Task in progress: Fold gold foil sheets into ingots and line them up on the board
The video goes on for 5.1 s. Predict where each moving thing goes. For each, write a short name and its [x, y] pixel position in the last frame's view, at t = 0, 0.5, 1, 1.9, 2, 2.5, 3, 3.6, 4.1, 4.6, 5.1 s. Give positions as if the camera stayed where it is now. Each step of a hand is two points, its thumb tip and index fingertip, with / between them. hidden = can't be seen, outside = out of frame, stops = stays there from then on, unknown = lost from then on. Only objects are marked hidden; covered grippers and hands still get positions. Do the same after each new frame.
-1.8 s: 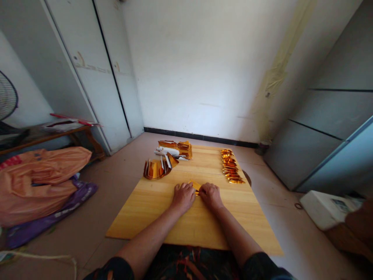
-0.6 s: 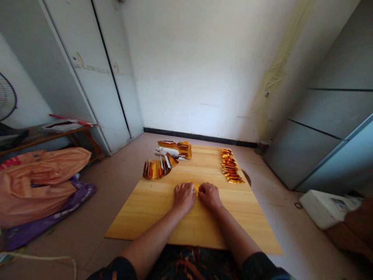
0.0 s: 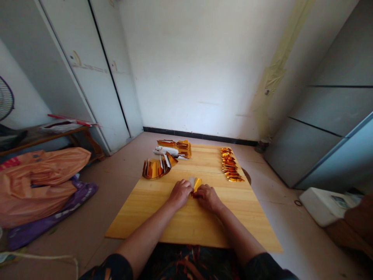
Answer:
left hand: [191, 191]/[194, 193] [188, 195]/[195, 193] [188, 198]/[195, 195] [189, 196]/[195, 197] [188, 196]/[195, 194] [193, 194]/[192, 196] [193, 194]/[193, 197] [188, 198]/[195, 197] [191, 193]/[190, 196] stops
right hand: [198, 197]/[193, 198] [199, 196]/[195, 193] [199, 196]/[195, 194] [199, 197]/[195, 194] [199, 198]/[194, 194] [205, 195]/[195, 193] [198, 194]/[195, 194] [196, 188]/[197, 191] stops

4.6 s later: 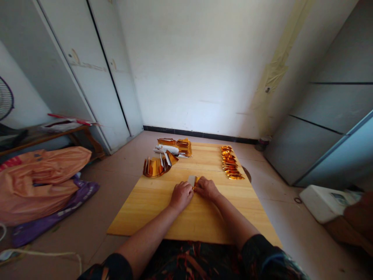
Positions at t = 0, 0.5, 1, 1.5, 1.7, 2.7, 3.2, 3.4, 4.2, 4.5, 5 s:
left hand: [191, 191]/[191, 194] [192, 191]/[192, 192] [192, 193]/[193, 195] [194, 194]/[193, 195] [192, 191]/[191, 194] [185, 186]/[187, 190] [188, 189]/[188, 189] [187, 189]/[189, 189] [187, 192]/[190, 191] stops

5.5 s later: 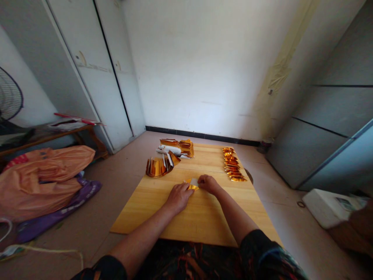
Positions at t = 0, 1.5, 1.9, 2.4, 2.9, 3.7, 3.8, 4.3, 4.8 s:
gold foil sheet: [194, 184] [192, 184] [191, 188] stops
left hand: [190, 194]/[194, 191] [193, 190]/[192, 191] [185, 188]/[187, 189] [183, 188]/[186, 190] [185, 192]/[186, 191] stops
right hand: [201, 186]/[198, 184] [196, 187]/[196, 185] [195, 196]/[194, 197] [193, 195]/[191, 193] [192, 192]/[187, 193] [188, 188]/[188, 187] [188, 188]/[187, 187] [187, 189]/[187, 188] [192, 188]/[190, 189]

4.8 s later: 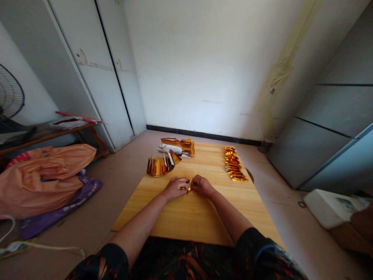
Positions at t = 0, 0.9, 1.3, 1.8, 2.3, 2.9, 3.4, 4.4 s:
left hand: [186, 191]/[188, 192] [186, 193]/[194, 190] [195, 195]/[197, 188] [185, 189]/[191, 190] [189, 191]/[192, 192] [188, 191]/[191, 191] [188, 190]/[190, 190] [185, 186]/[191, 183]
right hand: [192, 187]/[191, 187] [199, 183]/[195, 184] [200, 188]/[196, 187] [196, 191]/[196, 191] [196, 190]/[196, 191] [197, 189]/[196, 188] [196, 188]/[198, 189] [198, 186]/[196, 187]

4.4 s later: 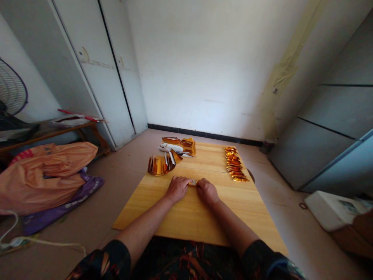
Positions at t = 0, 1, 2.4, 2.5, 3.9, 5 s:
right hand: [199, 185]/[197, 187] [201, 181]/[200, 182] [198, 184]/[196, 186] [198, 183]/[196, 184] [195, 185]/[197, 181] [204, 181]/[202, 181]

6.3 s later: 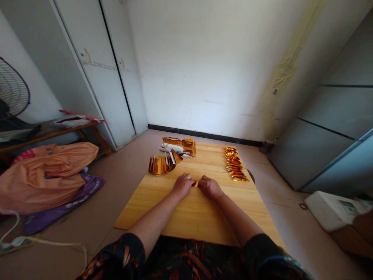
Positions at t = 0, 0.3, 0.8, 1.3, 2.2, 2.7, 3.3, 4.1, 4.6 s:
gold foil sheet: [196, 184] [197, 185] [188, 182] [184, 182] [191, 184] [191, 183] [192, 183] [190, 181] [191, 179]
left hand: [193, 184]/[195, 186] [192, 183]/[196, 185] [189, 182]/[186, 180] [183, 183]/[183, 182] [185, 185]/[190, 182] [188, 186]/[190, 183] [188, 183]/[190, 183] [184, 180]/[189, 176] [191, 181]/[187, 170]
right hand: [200, 184]/[199, 188] [204, 188]/[204, 193] [194, 181]/[190, 180] [186, 183]/[189, 180] [195, 187]/[192, 187] [195, 185]/[193, 186] [196, 185]/[197, 188] [194, 185]/[195, 187] [196, 183]/[194, 184]

